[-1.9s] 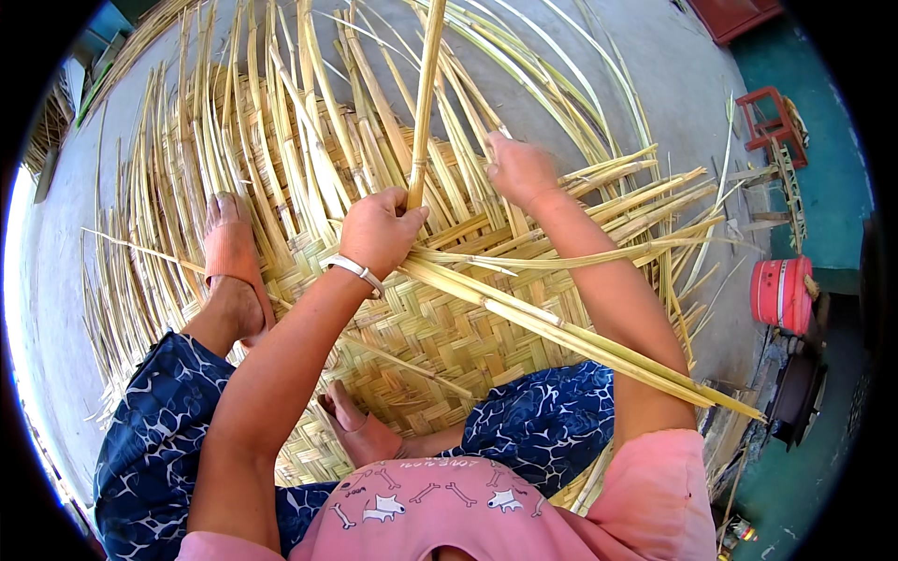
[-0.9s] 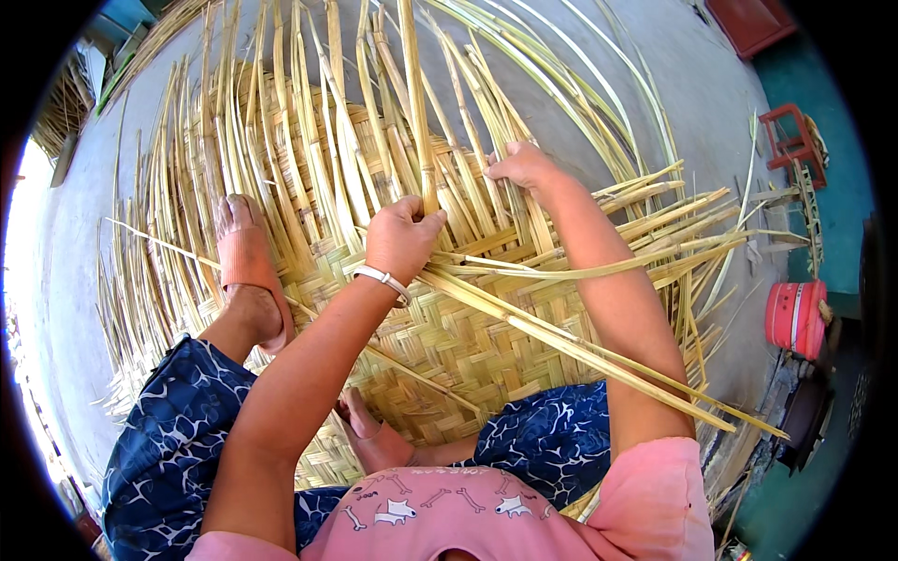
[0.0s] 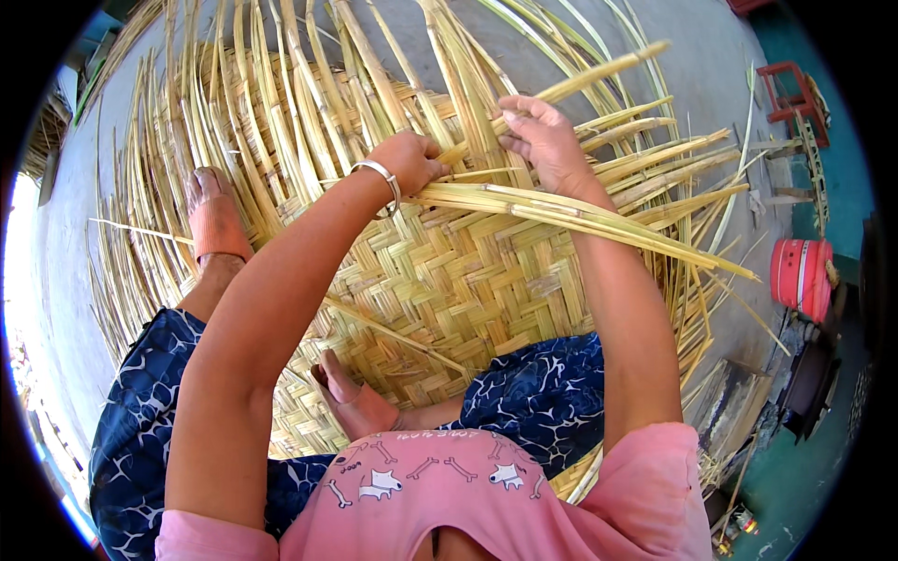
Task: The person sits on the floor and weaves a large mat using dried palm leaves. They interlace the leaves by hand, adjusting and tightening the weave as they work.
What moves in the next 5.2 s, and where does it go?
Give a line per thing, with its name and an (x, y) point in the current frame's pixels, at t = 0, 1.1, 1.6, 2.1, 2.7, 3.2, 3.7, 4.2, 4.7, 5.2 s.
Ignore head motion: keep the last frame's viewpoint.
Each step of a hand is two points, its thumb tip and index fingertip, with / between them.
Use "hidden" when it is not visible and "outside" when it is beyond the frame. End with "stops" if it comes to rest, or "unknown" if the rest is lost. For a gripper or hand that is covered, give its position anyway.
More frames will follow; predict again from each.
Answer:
bunch of palm weaving strips: (575, 215) (542, 193) (565, 232) (571, 257) (566, 274) (558, 289) (550, 286) (557, 278) (554, 281) (555, 263)
left hand: (445, 170)/(435, 164) (408, 169)/(399, 161) (404, 180)/(396, 174) (379, 166)/(372, 174) (379, 167)/(370, 174) (381, 166)/(368, 175) (377, 165)/(367, 174) (369, 165)/(361, 178) (373, 163)/(367, 174) (383, 157)/(374, 165)
right hand: (508, 114)/(499, 106) (505, 171)/(502, 162) (489, 126)/(476, 119) (465, 106)/(468, 100) (472, 106)/(470, 106) (454, 123)/(450, 112) (437, 128)/(449, 120) (418, 135)/(430, 135) (429, 140)/(431, 131) (441, 133)/(432, 118)

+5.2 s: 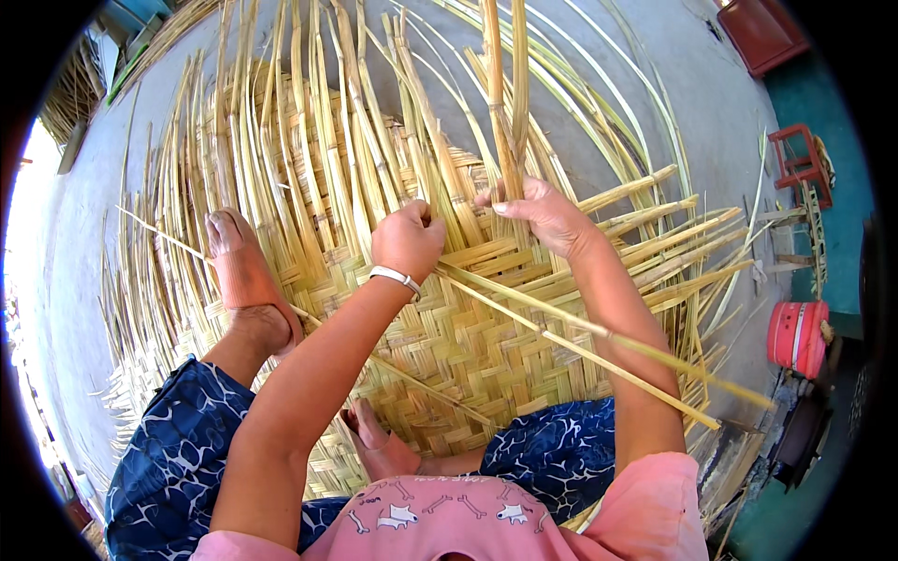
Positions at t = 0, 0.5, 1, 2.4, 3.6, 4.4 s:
bunch of palm weaving strips: (582, 337) (585, 341) (589, 332) (607, 256) (600, 334) (603, 331)
left hand: (436, 220)/(425, 225) (442, 224)/(430, 229) (441, 223)/(436, 224) (464, 235)/(457, 228) (464, 261)/(477, 242) (456, 263)/(460, 231)
right hand: (498, 208)/(490, 191) (490, 188)/(470, 170) (506, 132)/(478, 151) (534, 204)/(543, 211) (557, 219)/(564, 215) (533, 210)/(541, 206)

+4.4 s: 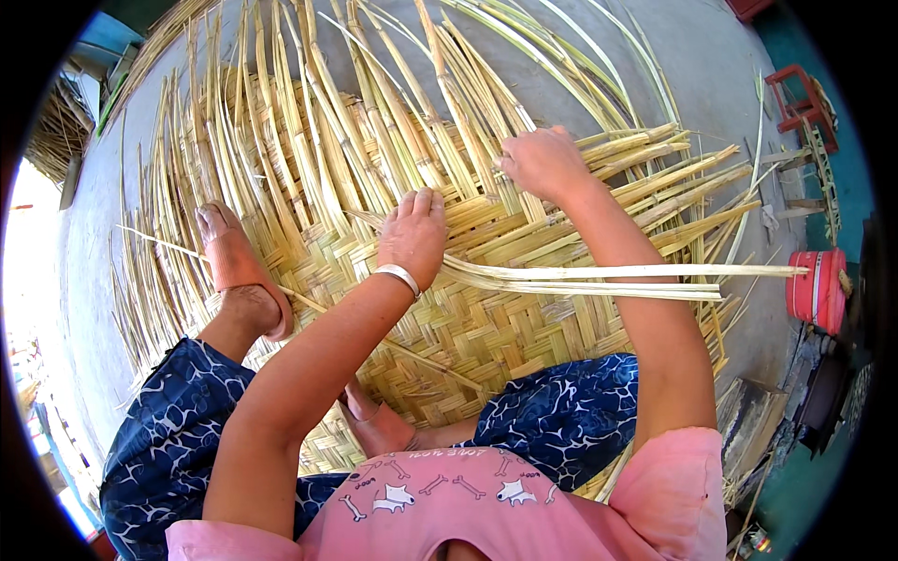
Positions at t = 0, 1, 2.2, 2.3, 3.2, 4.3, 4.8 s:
single loose palm strip: (306, 302) (306, 302) (306, 302) (306, 302) (306, 302) (305, 327) (249, 307)
bunch of palm weaving strips: (589, 280) (589, 324) (549, 334) (534, 317) (473, 145) stops
left hand: (432, 226)/(433, 195) (432, 235)/(441, 202) (439, 219)/(434, 212) (448, 203)/(436, 205) (364, 129)/(354, 123) (358, 372)/(341, 354) (393, 328)/(376, 313)
right hand: (505, 163)/(515, 159) (503, 181)/(513, 171) (536, 238)/(529, 214) (533, 243)/(529, 215) (529, 270)/(532, 244) (495, 288)/(495, 263) (445, 330)/(442, 304)

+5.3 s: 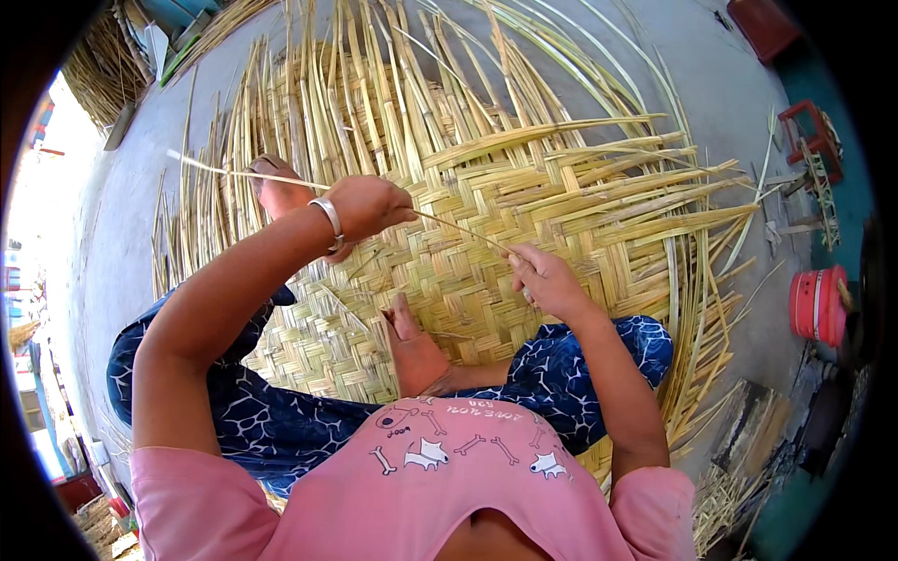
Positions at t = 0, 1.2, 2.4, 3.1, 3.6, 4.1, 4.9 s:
single loose palm strip: (351, 194) (346, 201) (571, 178) (586, 207) (580, 188) (563, 194) (537, 235)
left hand: (411, 218)/(401, 213) (369, 219)/(381, 209) (501, 262)/(499, 246) (498, 267)/(511, 285) (497, 280)/(498, 290) (492, 286)/(483, 289) (461, 321)/(457, 327)
right hand: (511, 261)/(505, 251) (542, 257)/(542, 255) (535, 227)/(529, 224) (542, 237)/(537, 234) (514, 249)/(518, 247) (506, 258)/(506, 262) (528, 240)/(531, 237)

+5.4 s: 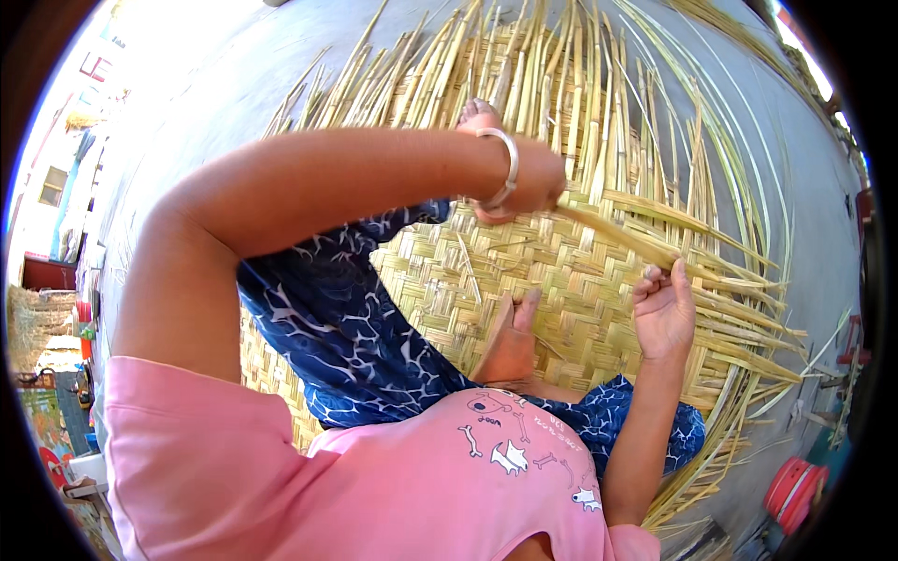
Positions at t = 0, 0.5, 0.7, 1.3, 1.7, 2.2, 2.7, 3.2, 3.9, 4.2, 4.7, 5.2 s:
single loose palm strip: (659, 254) (236, 47) (214, 240) (253, 261) (258, 260) (264, 249) (262, 264) (247, 253) hidden hidden hidden hidden
left hand: (522, 205)/(524, 205) (256, 108)/(252, 106) (266, 260)/(261, 253) (333, 305)/(339, 308) (342, 303)/(349, 312) (345, 291)/(353, 298) (335, 301)/(342, 304) (325, 289)/(327, 289) (515, 227)/(515, 209) (507, 254)/(515, 220) (514, 286)/(526, 259) (461, 268)/(461, 256)
right hand: (683, 267)/(673, 255) (613, 288)/(602, 288) (621, 299)/(613, 300) (602, 317)/(597, 320) (563, 327)/(561, 331) (562, 355)/(564, 359) (565, 348)/(575, 355) (568, 337)/(576, 346) (538, 357)/(538, 358) (537, 359)/(532, 362) (584, 357)/(586, 357) (650, 454)/(672, 454)

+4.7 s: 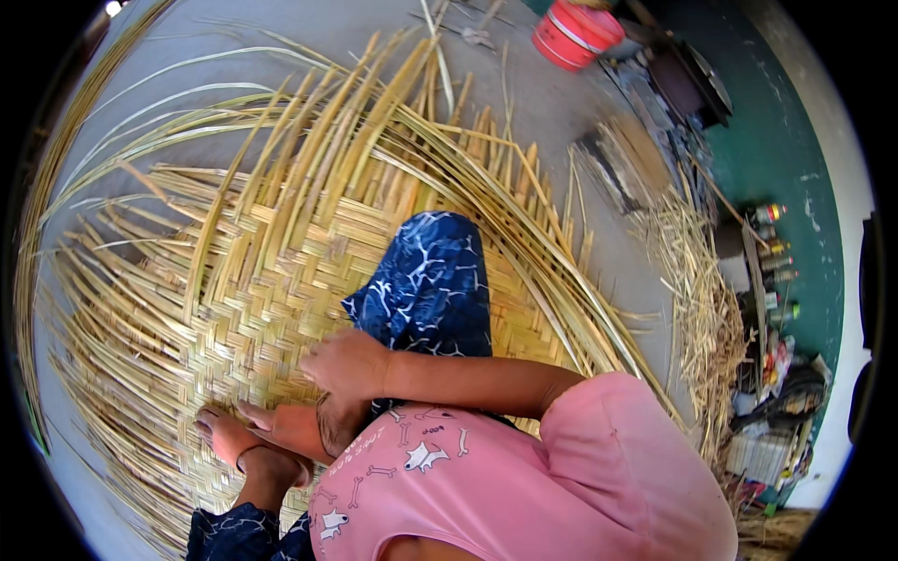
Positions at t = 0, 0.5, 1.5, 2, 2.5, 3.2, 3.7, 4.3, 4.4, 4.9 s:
bundle of long spare palm strips: (519, 231) (519, 231) (528, 317) (508, 275) stops
left hand: (262, 430)/(240, 414) (235, 505)/(231, 495) (199, 452)/(194, 444) (202, 467)/(197, 458) (201, 469)/(193, 455) (194, 467)/(186, 456) (192, 470)/(181, 458) (186, 468)/(177, 455) stops
right hand: (317, 377)/(320, 371) (425, 308)/(426, 283) (518, 329)/(527, 308) (558, 290)/(562, 286) (540, 257)/(540, 251) (518, 200)/(517, 197) (499, 194)/(499, 191) (482, 151)/(490, 148) (463, 142)/(469, 135) (435, 124)/(450, 121)

